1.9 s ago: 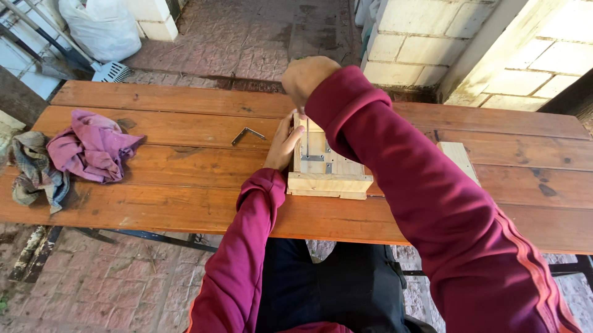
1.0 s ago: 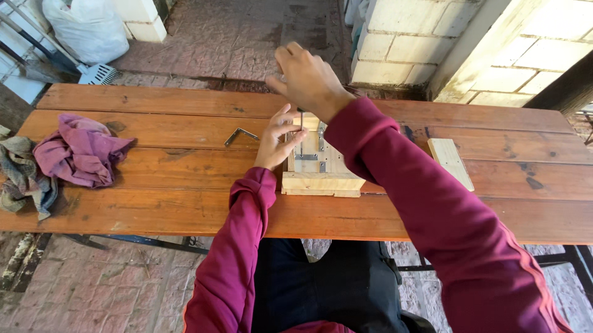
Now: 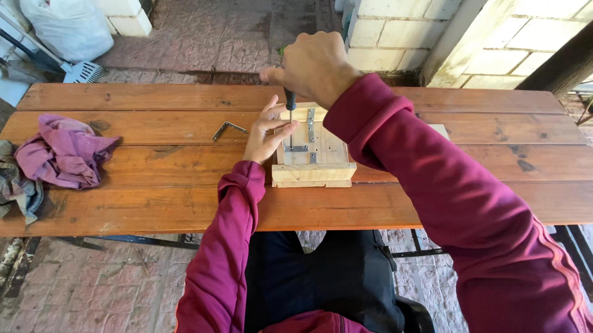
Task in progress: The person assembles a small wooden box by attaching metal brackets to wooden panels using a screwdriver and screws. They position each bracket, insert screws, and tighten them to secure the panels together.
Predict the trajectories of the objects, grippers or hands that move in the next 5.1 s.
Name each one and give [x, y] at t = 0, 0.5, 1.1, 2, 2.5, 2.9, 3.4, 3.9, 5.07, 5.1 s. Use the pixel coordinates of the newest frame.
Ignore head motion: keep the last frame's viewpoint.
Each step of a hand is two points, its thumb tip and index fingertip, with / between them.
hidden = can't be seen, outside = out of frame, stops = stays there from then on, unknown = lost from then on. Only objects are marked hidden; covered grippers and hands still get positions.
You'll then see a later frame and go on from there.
screwdriver with black and green handle: [291, 107] [289, 107] [292, 107] [290, 108] [288, 113] [297, 114] [293, 117] [302, 117] [298, 109] [298, 112]
left hand: [295, 126]/[298, 124] [294, 129]/[297, 125] [296, 130]/[300, 125] [295, 130]/[297, 126] [286, 129]/[273, 95] [285, 124]/[278, 101] stops
right hand: [256, 73]/[306, 84] [268, 93]/[280, 66] [267, 72]/[304, 81] [280, 87]/[293, 80] [294, 105]/[288, 103] [302, 101]/[309, 98] [295, 97]/[295, 96] [292, 120]/[305, 94] [306, 113]/[301, 89] [307, 109]/[304, 84]

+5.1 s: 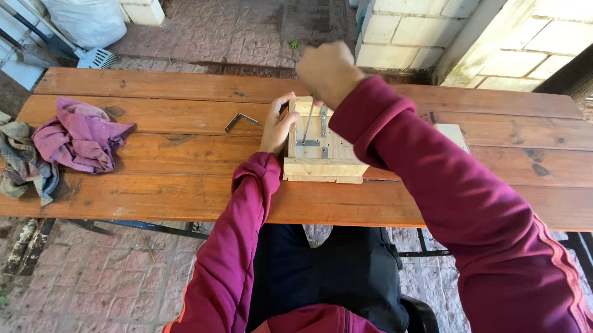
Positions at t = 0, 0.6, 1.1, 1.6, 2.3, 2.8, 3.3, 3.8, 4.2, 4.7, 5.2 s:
open wooden box with brackets: [324, 144] [324, 144] [325, 142] [323, 140] [324, 140] [326, 130] [324, 132] [323, 133] [323, 133] [327, 129] [326, 110]
screwdriver with black and green handle: [313, 104] [305, 129] [399, 121] [420, 153] stops
metal L-shaped bracket: [240, 116] [240, 116] [240, 116] [240, 116] [240, 116] [240, 116] [240, 116] [238, 115] [256, 144] [316, 173] [311, 157]
left hand: [296, 114]/[294, 95] [297, 112]/[295, 95] [284, 108]/[280, 95] [269, 121]/[278, 114] [288, 170]/[279, 160] [276, 108]/[279, 93] [280, 100]/[278, 89] [226, 126]/[223, 121] [235, 148]/[235, 145] [303, 164]/[302, 165] [305, 144]/[299, 146]
right hand: [322, 101]/[320, 76] [293, 88]/[312, 86] [394, 124]/[402, 122] [417, 162]/[428, 158] [354, 115]/[360, 104] [365, 148]/[374, 144] [350, 161]/[368, 149] [358, 158]/[370, 141] [370, 151]/[370, 143] [361, 158]/[372, 131] [351, 144]/[369, 118]

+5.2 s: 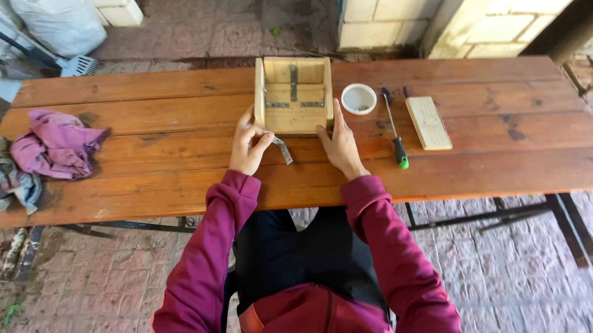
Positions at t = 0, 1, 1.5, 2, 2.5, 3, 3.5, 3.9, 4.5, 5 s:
metal L-shaped bracket: [281, 145] [285, 164] [278, 156] [295, 156] [277, 155] [282, 160] [288, 163] [283, 164] [289, 162] [290, 164]
small rectangular wooden panel: [428, 123] [395, 128] [293, 166] [300, 165] [298, 162] [291, 165] [289, 166] [288, 167] [294, 165] [294, 165]
left hand: [272, 133]/[268, 135] [282, 152]/[279, 150] [278, 147]/[274, 146] [291, 151]/[285, 149] [272, 148]/[271, 144] [269, 156]/[263, 153] [286, 165]/[284, 159] [275, 165]/[273, 162] [284, 164]/[282, 161] [284, 164]/[282, 161]
right hand: [321, 128]/[336, 99] [386, 155]/[417, 126] [297, 185]/[298, 141] [305, 180]/[306, 146] [300, 187]/[306, 149] [298, 203]/[299, 152] [296, 201]/[298, 157] [299, 206]/[304, 164] stops

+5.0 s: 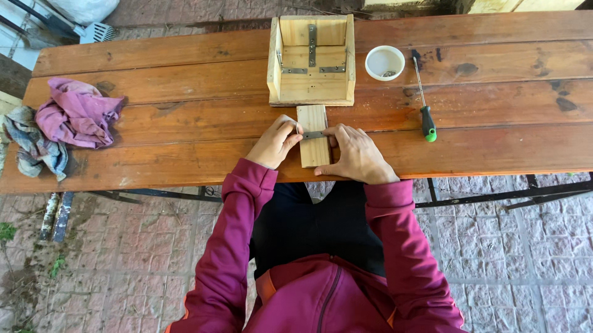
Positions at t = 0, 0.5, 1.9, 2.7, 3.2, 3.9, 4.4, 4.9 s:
screwdriver with black and green handle: [423, 101] [423, 101] [423, 101] [423, 101] [423, 101] [464, 95] [343, 106] [334, 104]
right hand: [317, 177]/[326, 135] [317, 176]/[326, 135] [384, 81]/[384, 76] [305, 132]/[312, 130] [307, 135]/[307, 130] [459, 117]/[470, 104] [367, 92]/[349, 96] [353, 88]/[338, 91]

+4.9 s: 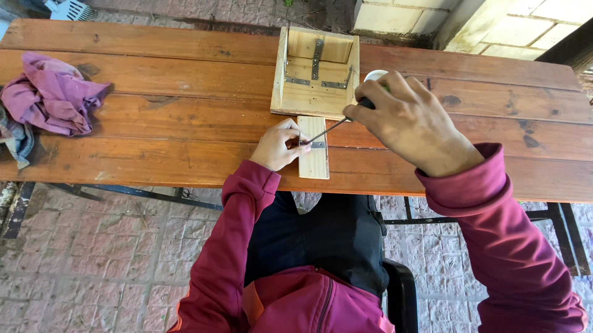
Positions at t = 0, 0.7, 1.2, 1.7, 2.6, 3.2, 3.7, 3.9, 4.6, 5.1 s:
screwdriver with black and green handle: [347, 118] [331, 119] [320, 121] [325, 108] [326, 112] [315, 125] [316, 123] [319, 119] [320, 119] [315, 127]
right hand: [369, 105]/[355, 107] [342, 121]/[340, 118] [318, 93]/[329, 101] [340, 96]/[322, 97] [333, 95]/[333, 97] [317, 100]/[317, 105] [316, 122]/[315, 93] [320, 113]/[322, 91] [313, 96]/[318, 89] [314, 90]/[314, 101]

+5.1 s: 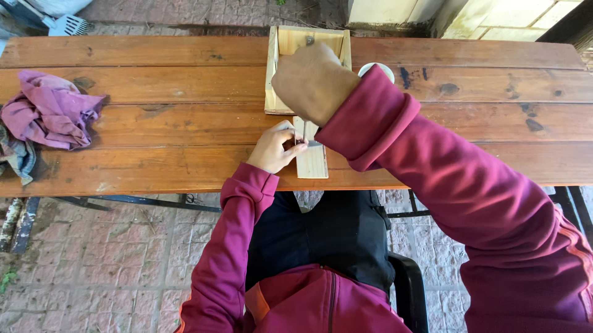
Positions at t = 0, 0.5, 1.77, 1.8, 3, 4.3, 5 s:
left hand: [306, 144]/[304, 145] [307, 149]/[306, 137] [299, 145]/[304, 142] [299, 145]/[304, 141] [300, 145]/[306, 140] [311, 141]/[312, 140] [310, 138]/[314, 132]
right hand: [302, 87]/[304, 98] [304, 124]/[300, 87] [315, 90]/[323, 103] [312, 91]/[323, 104] [303, 116]/[312, 98] [316, 90]/[319, 96] [317, 83]/[320, 99]

